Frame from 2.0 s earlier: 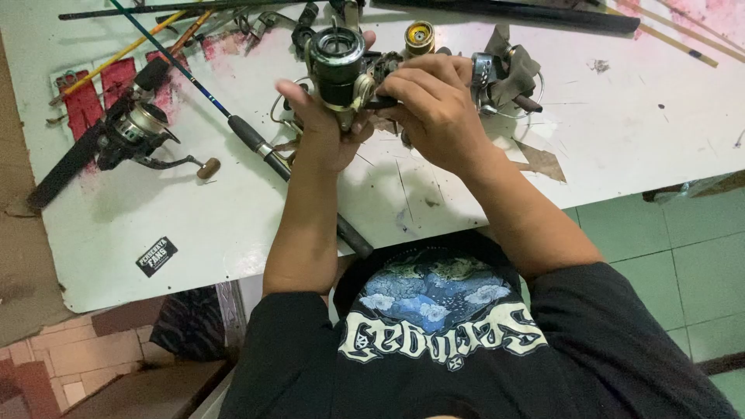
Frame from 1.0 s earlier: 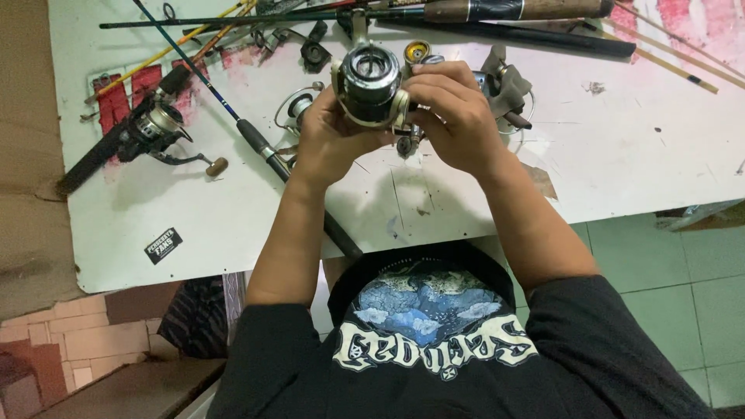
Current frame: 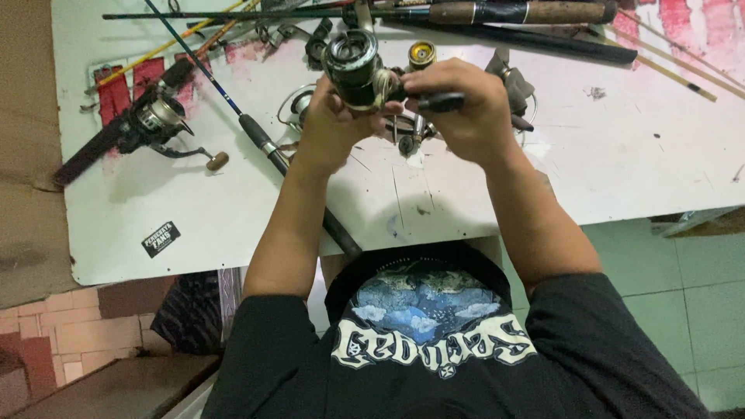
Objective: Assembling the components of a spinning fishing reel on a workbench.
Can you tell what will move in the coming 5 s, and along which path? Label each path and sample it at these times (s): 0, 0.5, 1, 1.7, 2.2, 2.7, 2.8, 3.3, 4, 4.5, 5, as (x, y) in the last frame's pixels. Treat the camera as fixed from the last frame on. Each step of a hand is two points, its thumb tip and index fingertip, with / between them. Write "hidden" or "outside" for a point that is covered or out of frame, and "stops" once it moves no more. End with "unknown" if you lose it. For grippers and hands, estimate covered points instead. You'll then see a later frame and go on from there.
silver spinning reel with black spool: (359, 70) (396, 59) (384, 61) (370, 52) (370, 49) (366, 52) (365, 52) (369, 45) (369, 44) (328, 36) (338, 48)
left hand: (386, 124)/(365, 72) (397, 110)/(340, 44) (384, 95)/(362, 57) (368, 95)/(341, 51) (373, 87)/(349, 45) (367, 84)/(347, 47) (368, 84)/(349, 46) (368, 84)/(350, 45) (364, 76)/(347, 43) (313, 63)/(319, 25) (309, 62)/(343, 38)
right hand: (408, 106)/(410, 89) (431, 65)/(426, 47) (413, 66)/(399, 59) (432, 36)/(407, 16) (403, 64)/(412, 14) (397, 75)/(410, 26) (396, 77)/(407, 30) (389, 78)/(393, 29) (386, 85)/(391, 36) (389, 64)/(413, 6) (392, 76)/(402, 51)

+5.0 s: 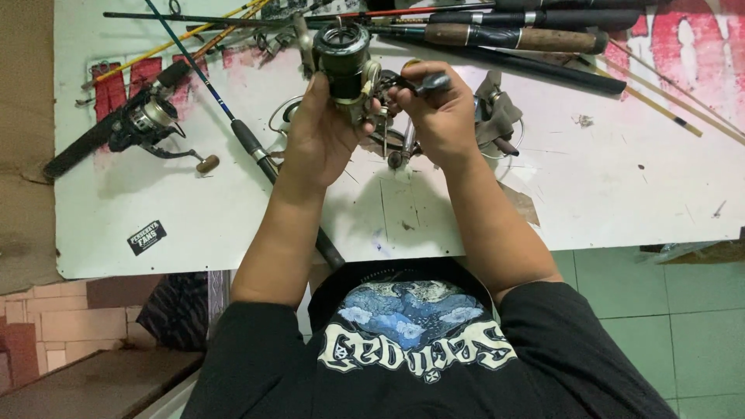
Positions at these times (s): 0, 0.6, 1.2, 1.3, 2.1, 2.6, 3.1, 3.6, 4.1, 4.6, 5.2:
silver spinning reel with black spool: (347, 68) (362, 77) (356, 78) (355, 77) (354, 83) (353, 86) (355, 89) (360, 67) (365, 62) (361, 71) (362, 86)
left hand: (318, 80)/(353, 59) (327, 77)/(354, 43) (334, 112)/(335, 52) (353, 136)/(332, 51) (378, 134)/(311, 41) (377, 136)/(356, 83) (378, 144)/(364, 100) (369, 115)/(351, 79) (354, 99)/(356, 72) (368, 121)/(351, 62) (377, 135)/(370, 91)
right hand: (398, 98)/(409, 74) (393, 112)/(401, 91) (391, 115)/(403, 92) (391, 114)/(401, 91) (378, 124)/(383, 106) (377, 124)/(388, 113) (384, 127)/(392, 109) (380, 105)/(389, 91) (388, 99)/(394, 83) (386, 112)/(393, 99) (393, 115)/(395, 95)

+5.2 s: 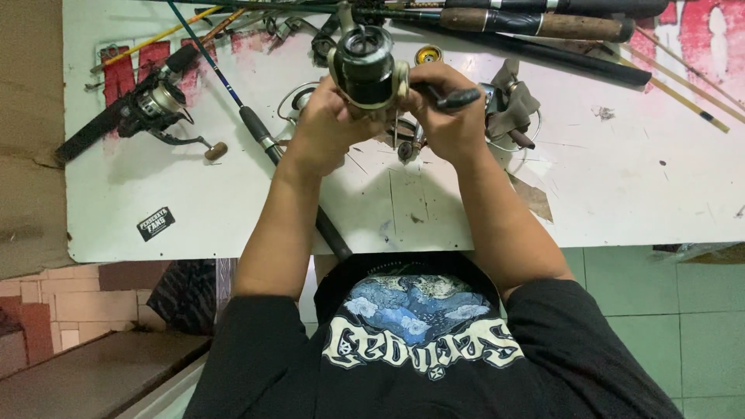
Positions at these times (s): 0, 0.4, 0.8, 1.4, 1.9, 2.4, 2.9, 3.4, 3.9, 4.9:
silver spinning reel with black spool: (368, 70) (358, 68) (388, 76) (361, 74) (357, 78) (354, 67) (354, 82) (353, 63) (342, 70) (342, 56)
left hand: (383, 122)/(376, 76) (382, 119)/(369, 70) (392, 122)/(371, 47) (337, 97)/(336, 41) (328, 73)/(352, 56) (319, 69)/(339, 50) (319, 68)/(341, 62) (310, 77)/(337, 46) (307, 72)/(336, 51) (352, 109)/(323, 51)
right hand: (400, 100)/(402, 80) (419, 123)/(443, 14) (404, 102)/(402, 24) (392, 109)/(389, 61) (388, 73)/(375, 43) (375, 104)/(383, 70) (357, 120)/(369, 39) (372, 97)/(396, 64) (358, 117)/(364, 94) (367, 126)/(371, 86)

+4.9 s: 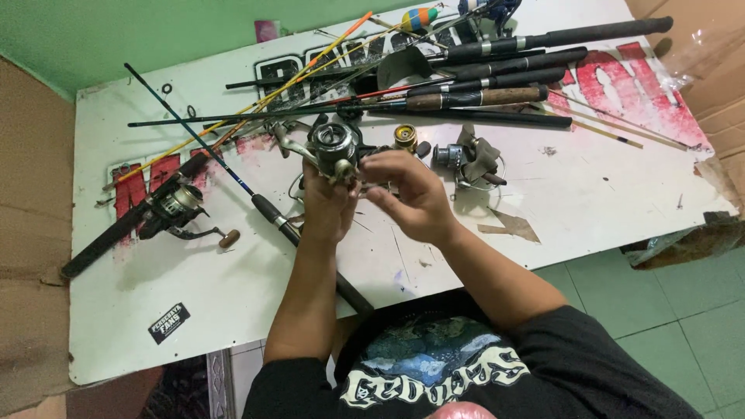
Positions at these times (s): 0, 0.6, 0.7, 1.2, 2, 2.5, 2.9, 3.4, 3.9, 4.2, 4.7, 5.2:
silver spinning reel with black spool: (333, 149) (348, 159) (346, 159) (346, 157) (361, 148) (356, 144) (345, 141) (354, 145) (347, 145) (350, 147) (338, 149) (359, 157)
left hand: (347, 187)/(316, 148) (326, 182)/(331, 145) (335, 186)/(331, 142) (373, 192)/(330, 150) (373, 185)/(359, 154) (362, 179)/(349, 159) (356, 174)/(340, 156) (367, 183)/(349, 161) (361, 181)/(341, 161) (361, 183)/(342, 163) (360, 180)/(340, 165) (365, 190)/(347, 166)
right hand: (365, 194)/(364, 164) (357, 184)/(370, 128) (361, 186)/(372, 134) (368, 182)/(373, 136) (386, 159)/(388, 134) (385, 162)/(401, 127) (375, 192)/(376, 185) (370, 166)/(378, 126) (374, 175)/(384, 140) (381, 164)/(400, 116) (377, 173)/(384, 139) (362, 184)/(380, 126)

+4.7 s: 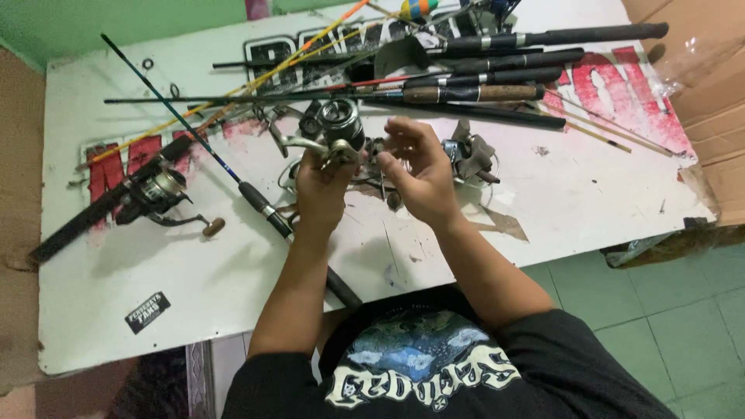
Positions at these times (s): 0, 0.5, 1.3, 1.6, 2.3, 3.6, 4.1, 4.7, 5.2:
silver spinning reel with black spool: (333, 130) (356, 140) (335, 135) (318, 138) (312, 145) (258, 155) (281, 156) stops
open reel gearbox with shaft: hidden hidden hidden (382, 151) (382, 151) (405, 158) (389, 159) stops
left hand: (355, 164)/(334, 147) (360, 174)/(342, 148) (361, 176)/(340, 143) (322, 171)/(324, 144) (310, 185)/(316, 132) (238, 187)/(261, 143) (269, 193)/(284, 140) stops
right hand: (375, 158)/(384, 122) (360, 169)/(381, 108) (360, 174)/(369, 145) (424, 142)/(425, 131) (436, 149)/(426, 136) (404, 164)/(405, 157) (443, 169)/(453, 143) (466, 146)/(470, 153) (458, 138)/(458, 143)

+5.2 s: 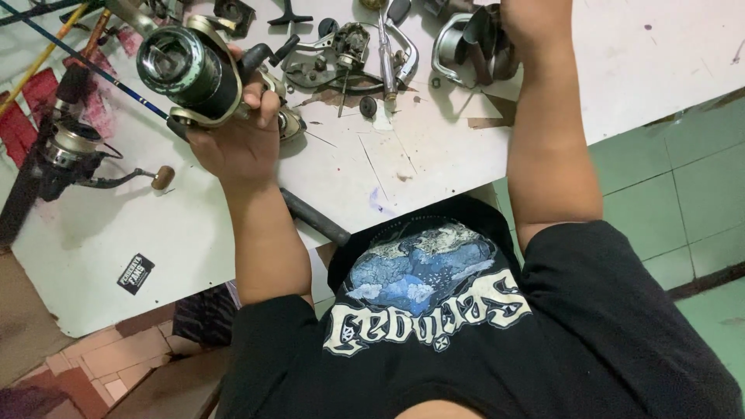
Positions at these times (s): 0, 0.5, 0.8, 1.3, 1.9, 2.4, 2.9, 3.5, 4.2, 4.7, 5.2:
silver spinning reel with black spool: (196, 70) (185, 75) (178, 79) (237, 69) (269, 87) (269, 88) (267, 78) (268, 72) (274, 84) stops
round black drag knob: (368, 107) (368, 107) (368, 107) (360, 112) (261, 53) (256, 71) (252, 66) (253, 63) (268, 85) (268, 106) (278, 106)
open reel gearbox with shaft: (350, 47) (347, 63) (365, 46) (359, 33) hidden hidden hidden hidden hidden hidden hidden
left hand: (200, 132)/(187, 50) (188, 132)/(184, 48) (180, 133)/(179, 76) (231, 130)/(222, 44) (294, 143)/(243, 57) (300, 138)/(240, 57) (300, 123)/(233, 55) (304, 120)/(235, 51) (305, 137)/(252, 53) (321, 137)/(259, 51) (319, 138)/(259, 49)
right hand: outside/(450, 5) (348, 74)/(342, 52) (365, 60)/(350, 23) (374, 113)/(366, 104) (301, 69)/(282, 17) (297, 74)/(279, 35) (300, 59)/(279, 27) (293, 52)/(269, 35) (313, 92)/(297, 72) (309, 101)/(289, 69) (306, 99)/(287, 71)

